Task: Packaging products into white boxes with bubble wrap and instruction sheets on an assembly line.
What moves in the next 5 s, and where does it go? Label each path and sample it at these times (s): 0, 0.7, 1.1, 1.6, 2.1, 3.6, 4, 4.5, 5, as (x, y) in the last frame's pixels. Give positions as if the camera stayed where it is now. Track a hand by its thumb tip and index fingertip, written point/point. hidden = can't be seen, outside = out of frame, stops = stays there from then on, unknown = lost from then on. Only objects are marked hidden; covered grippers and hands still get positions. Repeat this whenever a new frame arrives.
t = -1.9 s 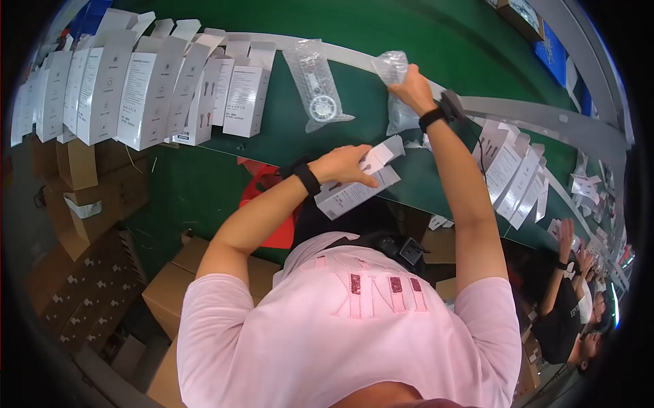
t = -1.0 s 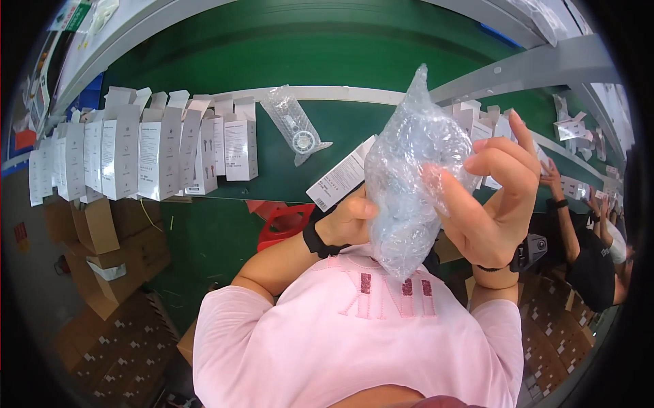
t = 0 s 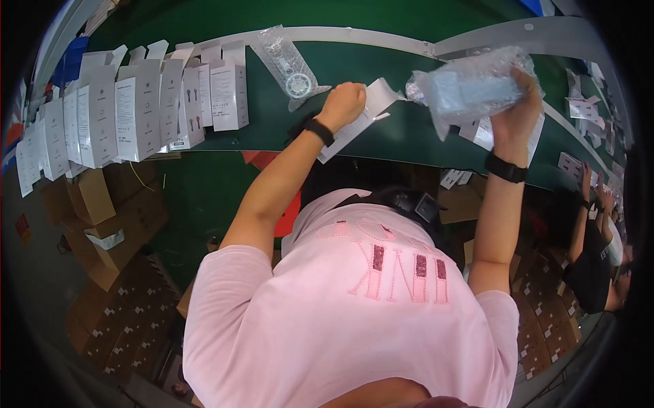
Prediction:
white product box: (354, 124) (355, 171) (322, 150) (358, 154) (380, 198) (456, 197) (559, 180) (560, 159) (560, 159)
bubble-wrapped handheld fan: (472, 90) (384, 114) (332, 104) hidden hidden hidden hidden hidden hidden
small accessory packet: (414, 92) (414, 92) (414, 92) (372, 95) hidden hidden hidden hidden hidden
white product box: hidden hidden hidden hidden hidden hidden (589, 112) (589, 112) (611, 152)
left hand: (363, 91)/(363, 89) (353, 107)/(378, 123) (295, 96)/(320, 102) (348, 83)/(370, 102) (401, 149)/(404, 114) (471, 189)/(486, 152) (530, 149)/(517, 87) (488, 142)/(472, 93) (563, 176)/(580, 110)
right hand: (518, 73)/(511, 60) (395, 116)/(387, 105) (422, 66)/(424, 51) (422, 89)/(424, 82) (416, 214)/(401, 203) (480, 202)/(487, 180) (572, 189)/(582, 180) (586, 108)/(597, 119) (593, 156)/(597, 159)

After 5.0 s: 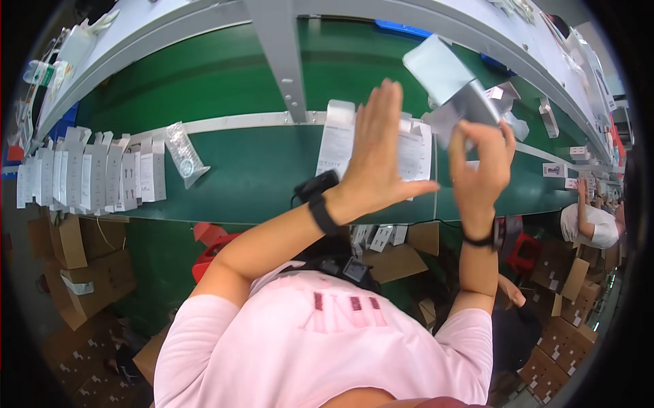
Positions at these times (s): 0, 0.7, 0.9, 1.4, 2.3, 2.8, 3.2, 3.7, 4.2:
white product box: (457, 97) (254, 204) (245, 200) (220, 219) (141, 218) (174, 226) (160, 202) (163, 215) (152, 215)
bubble-wrapped handheld fan: (185, 154) (185, 154) (185, 154) (188, 147) (161, 154) (156, 142) (173, 148) (152, 141) (138, 169)
left hand: (428, 181)/(393, 87) (246, 165)/(261, 171) (240, 166)/(258, 176) (232, 202)/(248, 199) (132, 195)/(156, 178) (129, 227)/(159, 188) (126, 206)/(150, 176) (170, 194)/(185, 169) (165, 188)/(191, 173)
right hand: (461, 130)/(464, 128) (271, 162)/(273, 160) (246, 130)/(248, 117) (198, 140)/(199, 119) (200, 141)/(207, 81) (203, 100)/(202, 84) (230, 68)/(214, 76) (199, 100)/(180, 71) (168, 134)/(177, 121)

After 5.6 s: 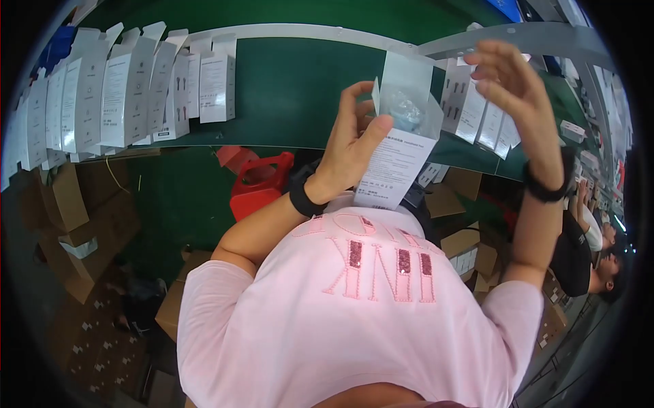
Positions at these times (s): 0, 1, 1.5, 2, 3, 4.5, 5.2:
white product box: (395, 158) (500, 189) (531, 171) (547, 165) hidden hidden hidden
white product box: hidden (509, 58) (509, 58) (502, 46) (379, 109) (418, 94) (418, 94)
bubble-wrapped handheld fan: hidden (544, 96) (544, 96) (544, 96) (544, 96) (483, 53) (469, 65)
left hand: (396, 121)/(377, 88) (490, 189)/(503, 155) (436, 67)/(423, 45) (424, 20)/(436, 7) (397, 90)/(387, 91) (435, 123)/(421, 89) (479, 111)/(462, 79)
right hand: (483, 85)/(476, 41) (493, 197)/(514, 150) (530, 168)/(541, 179) (502, 56)/(508, 43) (473, 157)/(494, 127) (500, 73)/(502, 63) (492, 195)/(474, 187)

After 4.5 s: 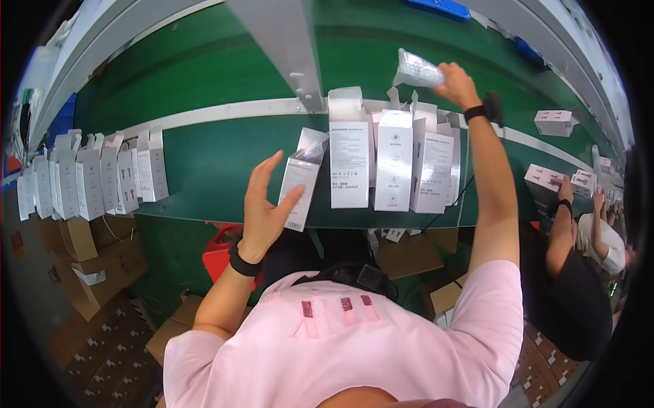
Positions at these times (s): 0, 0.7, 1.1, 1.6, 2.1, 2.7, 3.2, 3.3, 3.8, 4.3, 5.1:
white product box: (301, 186) (301, 186) (301, 186) (301, 186) (301, 186) (301, 186) (301, 186) (301, 186) (301, 186) (263, 179) (231, 202)
bubble-wrapped handheld fan: (419, 70) (298, 112) (354, 207) (336, 253) (291, 224) (233, 210) (209, 222) (229, 210) (392, 204) (343, 210) (264, 174)
small accessory packet: hidden hidden hidden hidden hidden hidden hidden hidden (284, 153) (261, 141) (223, 165)
white product box: hidden (395, 243) (382, 276) (423, 302) (437, 197) hidden hidden hidden hidden hidden hidden
left hand: (299, 191)/(276, 156) (298, 174)/(292, 135) (314, 258)/(317, 203) (287, 285)/(274, 216) (257, 281)/(244, 209) (223, 270)/(204, 205) (210, 270)/(225, 213) (199, 265)/(230, 218) (259, 200)/(253, 176) (263, 185)/(239, 152) (228, 172)/(235, 164)
right hand: (440, 88)/(442, 73) (457, 246)/(442, 237) (390, 260)/(384, 253) (427, 277)/(422, 251) (433, 209)/(409, 204) (221, 285)/(162, 244) (212, 256)/(187, 243) (221, 204)/(202, 180) (417, 167)/(406, 153) (335, 178)/(332, 161) (235, 159)/(237, 150)

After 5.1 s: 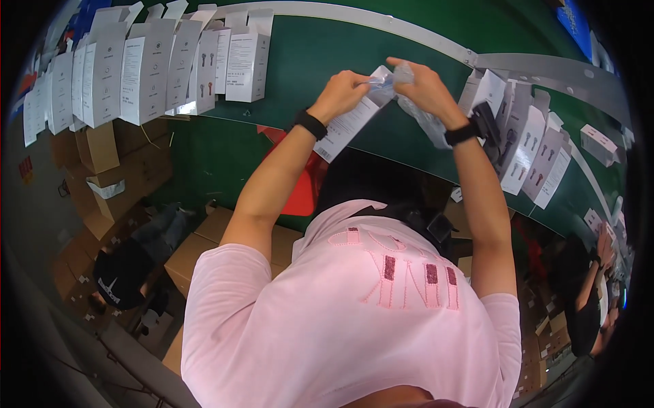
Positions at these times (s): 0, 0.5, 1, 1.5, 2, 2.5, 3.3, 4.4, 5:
white product box: (349, 120) (343, 145) (365, 180) (302, 142) (322, 140) (346, 202) (356, 198) (574, 197) (577, 204)
bubble-wrapped handheld fan: (424, 110) (454, 71) (404, 102) (311, 116) (346, 80) hidden hidden hidden hidden
small accessory packet: (381, 82) (385, 49) (385, 49) (391, 49) (444, 10) hidden hidden hidden hidden
white product box: hidden hidden hidden hidden hidden hidden hidden (622, 168) (617, 154)
left hand: (368, 88)/(372, 81) (350, 82)/(370, 90) (372, 101)/(396, 96) (277, 103)/(293, 91) (282, 58)/(335, 58) (379, 85)/(425, 116) (375, 175)/(398, 121) (518, 209)/(527, 182) (507, 216)/(512, 180)
right hand: (396, 80)/(392, 69) (479, 9)/(469, 9) (413, 25)/(395, 46) (396, 47)/(399, 25) outside (417, 172)/(412, 151) (438, 195)/(430, 115) (572, 191)/(580, 203) (581, 128)/(581, 132)

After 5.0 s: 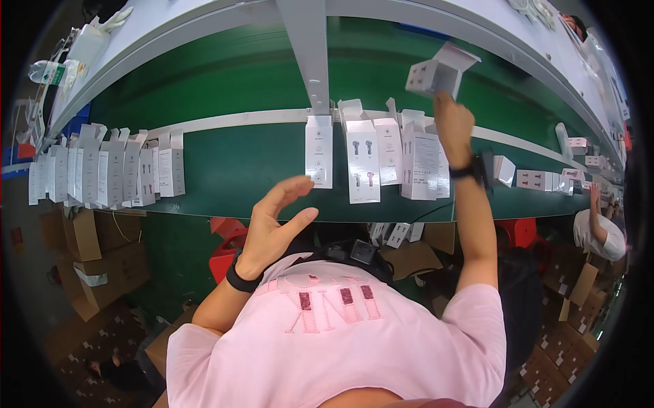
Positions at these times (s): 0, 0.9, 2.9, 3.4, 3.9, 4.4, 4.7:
white product box: (439, 73) (239, 218) (256, 174) (256, 174) (256, 174) (256, 174) hidden
bubble-wrapped handheld fan: hidden hidden hidden (174, 128) (183, 124) (201, 131) (162, 184)
left hand: (315, 212)/(311, 181) (240, 199)/(244, 186) unknown
right hand: (437, 98)/(441, 102) (270, 190)/(267, 174) outside/(395, 404) unknown

